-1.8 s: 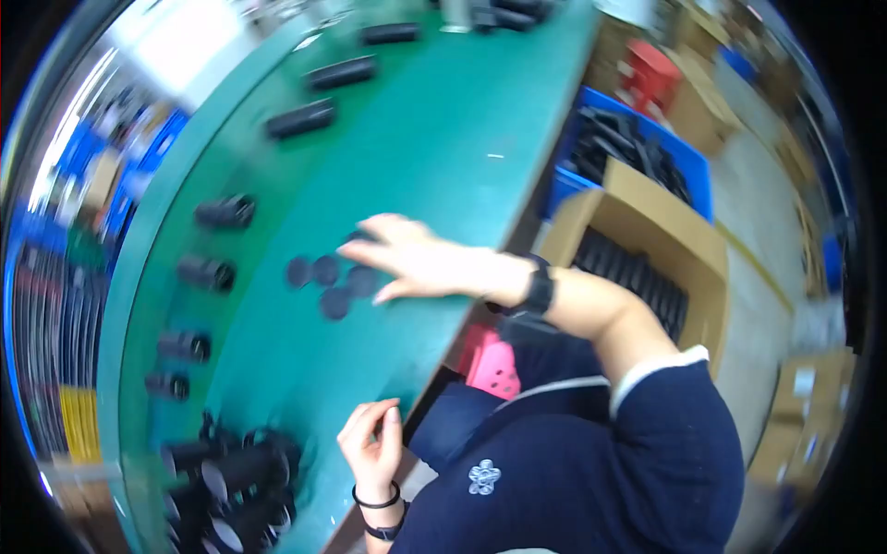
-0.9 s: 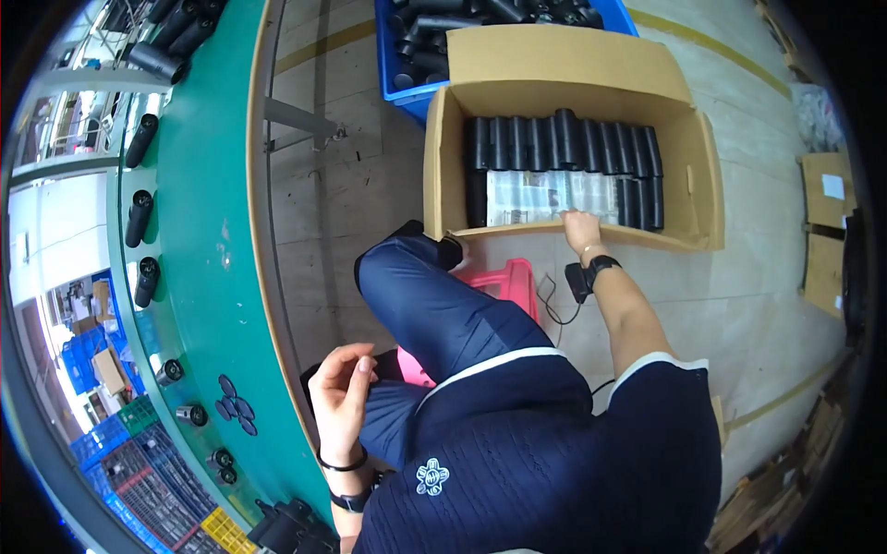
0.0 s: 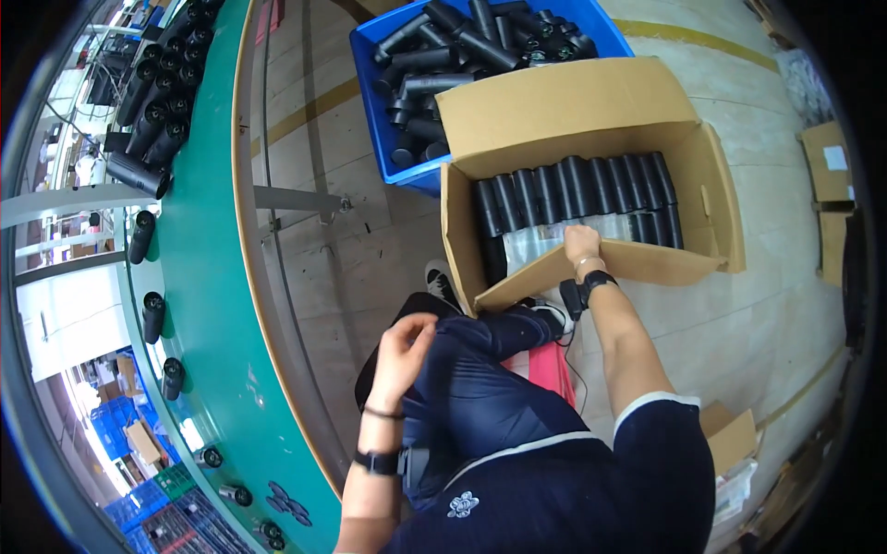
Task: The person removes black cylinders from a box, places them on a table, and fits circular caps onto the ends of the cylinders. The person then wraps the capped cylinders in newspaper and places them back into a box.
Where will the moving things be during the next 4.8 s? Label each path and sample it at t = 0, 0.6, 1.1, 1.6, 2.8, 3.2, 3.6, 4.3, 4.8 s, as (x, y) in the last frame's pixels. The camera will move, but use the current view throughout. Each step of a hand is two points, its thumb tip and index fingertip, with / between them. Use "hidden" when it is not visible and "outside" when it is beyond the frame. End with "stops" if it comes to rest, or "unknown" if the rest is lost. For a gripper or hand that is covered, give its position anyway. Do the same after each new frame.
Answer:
open cardboard box: (585, 187) (568, 186) (564, 210) (571, 208) stops
bunch of black cylinders: (546, 193) (546, 193) (546, 193) (546, 193) (546, 198) (543, 198) (542, 201) (553, 220) (552, 218)
left hand: (435, 330)/(435, 321) (476, 286)/(473, 278) (467, 288)/(469, 279) (481, 275)/(479, 250) (515, 201)/(490, 197) (525, 192)/(511, 192) (520, 194)/(527, 201) (533, 215)/(539, 220) (501, 233)/(522, 217)
right hand: (571, 234)/(571, 237) (578, 234)/(578, 236) (587, 259)/(582, 258) (593, 267)/(586, 255) (597, 190)/(610, 181) (581, 189)/(587, 184) (577, 195)/(576, 185) (592, 221)/(580, 205) (632, 208)/(586, 173)

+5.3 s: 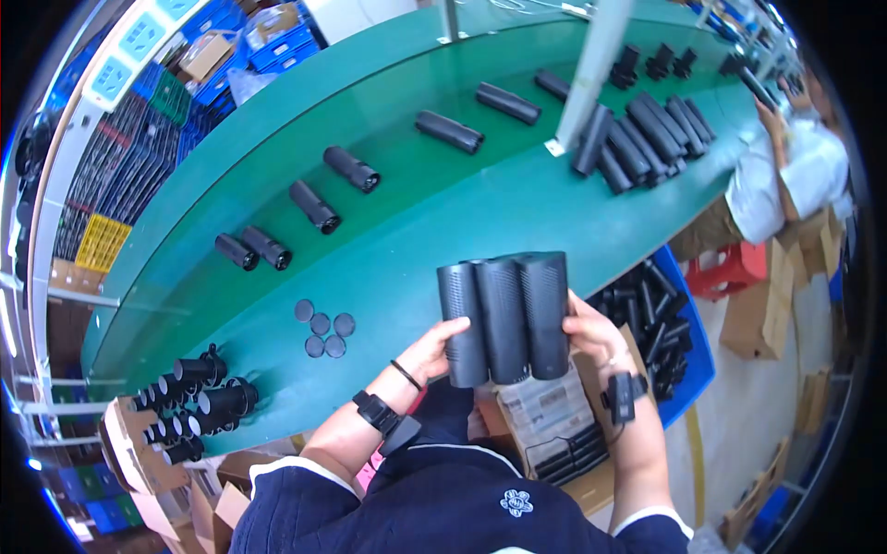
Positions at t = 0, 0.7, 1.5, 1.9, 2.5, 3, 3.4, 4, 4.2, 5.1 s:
bunch of black cylinders: (504, 319) (429, 263) (406, 266) hidden hidden hidden hidden hidden hidden hidden
black cylinder: hidden hidden hidden (404, 283) (429, 360) (359, 425) (316, 416) (272, 399) (253, 389) (250, 388)
black cylinder: hidden hidden hidden (332, 320) (332, 320) (332, 320) (332, 320) (332, 320) (332, 320) (350, 308)
round black cap: hidden hidden hidden hidden (452, 353) (390, 431) (349, 422) (293, 389) (279, 343) (274, 336)
left hand: (466, 320)/(482, 316) (389, 291)/(393, 281) (393, 270)/(357, 251) (412, 272)/(375, 239) (441, 376)/(431, 338) (388, 439)/(372, 416) (345, 427)/(332, 412) (295, 403)/(274, 382) (267, 393)/(239, 375) (258, 394)/(237, 368)
right hand: (566, 327)/(543, 283) (492, 237)/(499, 226) (518, 243)/(522, 224) (553, 293)/(543, 279) (469, 394)/(477, 346) (389, 447)/(385, 418) (347, 438)/(342, 408) (291, 385)/(279, 377) (278, 346)/(273, 337) (367, 315)/(354, 284)

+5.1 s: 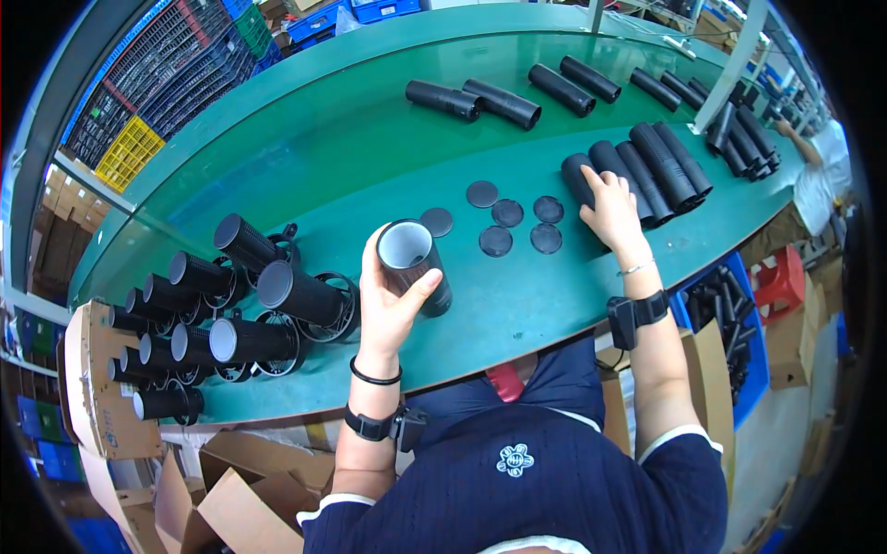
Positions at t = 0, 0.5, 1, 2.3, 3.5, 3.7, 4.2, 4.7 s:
black cylinder: (416, 266) (402, 270) (482, 298) (452, 300) (444, 298) (440, 304) (495, 281) (495, 271)
round black cap: (507, 213) (515, 195) (510, 231) (528, 257) (517, 261) (513, 264) (478, 277) (465, 276)
left hand: (440, 274)/(398, 225) (428, 260)/(392, 216) (511, 301)/(495, 231) (541, 279)/(514, 231) (528, 278)/(505, 238) (525, 282)/(502, 241) (506, 285)/(474, 225) (495, 285)/(448, 210)
right hand: (589, 210)/(585, 169) (525, 179)/(530, 179) (530, 233)/(501, 203) (545, 286)/(522, 238) (528, 290)/(505, 241) (529, 294)/(502, 246) (495, 279)/(472, 246) (464, 267)/(445, 250)

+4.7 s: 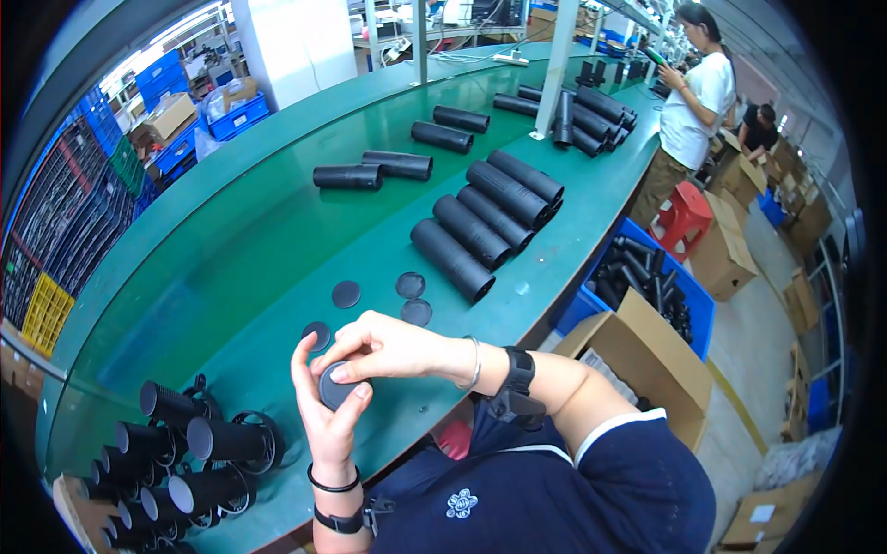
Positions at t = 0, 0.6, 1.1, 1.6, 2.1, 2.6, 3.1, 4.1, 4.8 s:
black cylinder: (346, 385) (354, 391) (337, 401) (265, 434) (243, 417) (279, 238) (234, 279) stops
black cylinder: (452, 259) (452, 259) (452, 259) (452, 259) (452, 259) (452, 259) (442, 253) (353, 406) (265, 282)
round black cap: (342, 386) (355, 400) (336, 408) (365, 392) (278, 346) (279, 215) hidden hidden hidden
left hand: (367, 387)/(309, 335) (380, 403)/(308, 346) (358, 411)/(292, 358) (390, 407)/(317, 346) (287, 374)/(281, 335) (308, 352)/(303, 345) (331, 349)/(328, 341) (378, 401)/(352, 370) (266, 359)/(279, 340)
right hand: (336, 381)/(318, 371) (342, 380)/(327, 377) (333, 390)/(314, 388) (362, 360)/(346, 364) (368, 380)/(344, 314) (307, 246)/(309, 212) (451, 272)/(449, 227) (368, 390)/(343, 375) (310, 332)/(286, 276)

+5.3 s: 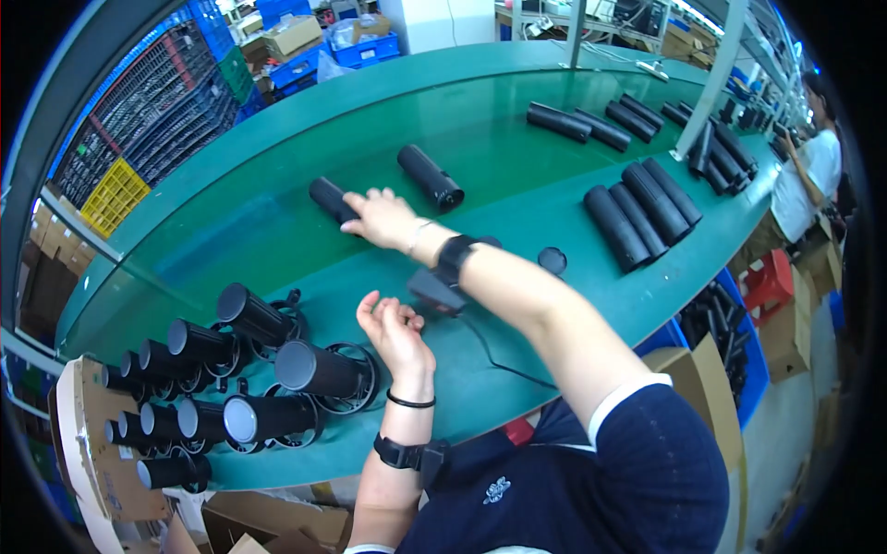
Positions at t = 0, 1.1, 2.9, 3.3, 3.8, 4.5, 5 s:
black cylinder: (340, 206) (388, 191) stops
black cylinder: (615, 227) (503, 353) (286, 239) (314, 240) stops
black cylinder: (654, 202) (654, 202) (654, 202) (656, 200) (538, 258) (510, 366) (514, 375)
left hand: (393, 300)/(380, 292) (526, 382)/(499, 311) (463, 321)/(462, 319) (481, 328)/(475, 314) (499, 311)/(485, 285) (535, 387)/(505, 330) (541, 393)/(522, 345)
right hand: (357, 227)/(359, 197) (540, 326)/(508, 308) (316, 254)/(306, 221) (646, 198)/(654, 171) (546, 298)/(564, 232) (529, 357)/(502, 336) (541, 373)/(521, 332)

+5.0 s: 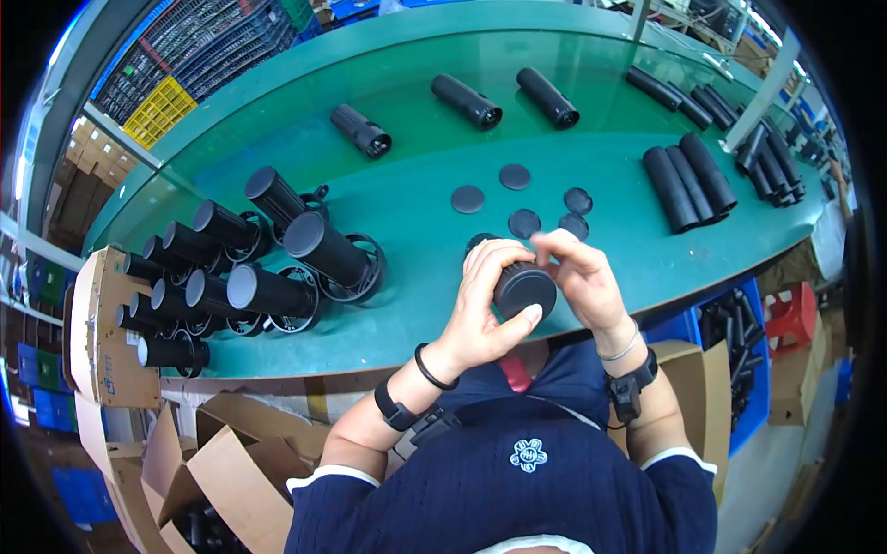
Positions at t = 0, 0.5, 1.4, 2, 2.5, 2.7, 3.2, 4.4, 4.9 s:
black cylinder: (360, 130) (360, 130) (360, 130) (360, 130) (360, 130) (360, 130) (360, 130) (360, 130) (284, 143)
black cylinder: (513, 281) (447, 115) (348, 117) (404, 113) stops
black cylinder: (669, 188) (669, 188) (669, 188) (648, 187) (504, 245) (499, 255) (466, 285) (270, 162) (267, 167)
left hand: (539, 314)/(528, 258) (490, 234)/(500, 232) (495, 308)/(506, 285) (523, 270)/(531, 260) (516, 285)/(510, 213) (515, 297)/(499, 223) (433, 286)/(477, 270) (498, 316)/(498, 297) (493, 310)/(494, 293)
right hand: (543, 293)/(530, 245) (465, 170)/(467, 99) (340, 148)/(338, 125) (648, 223)/(670, 186) (565, 219)/(525, 201) (523, 239)/(495, 216) (513, 315)/(504, 234) (267, 177)/(264, 161) (333, 157)/(314, 124)

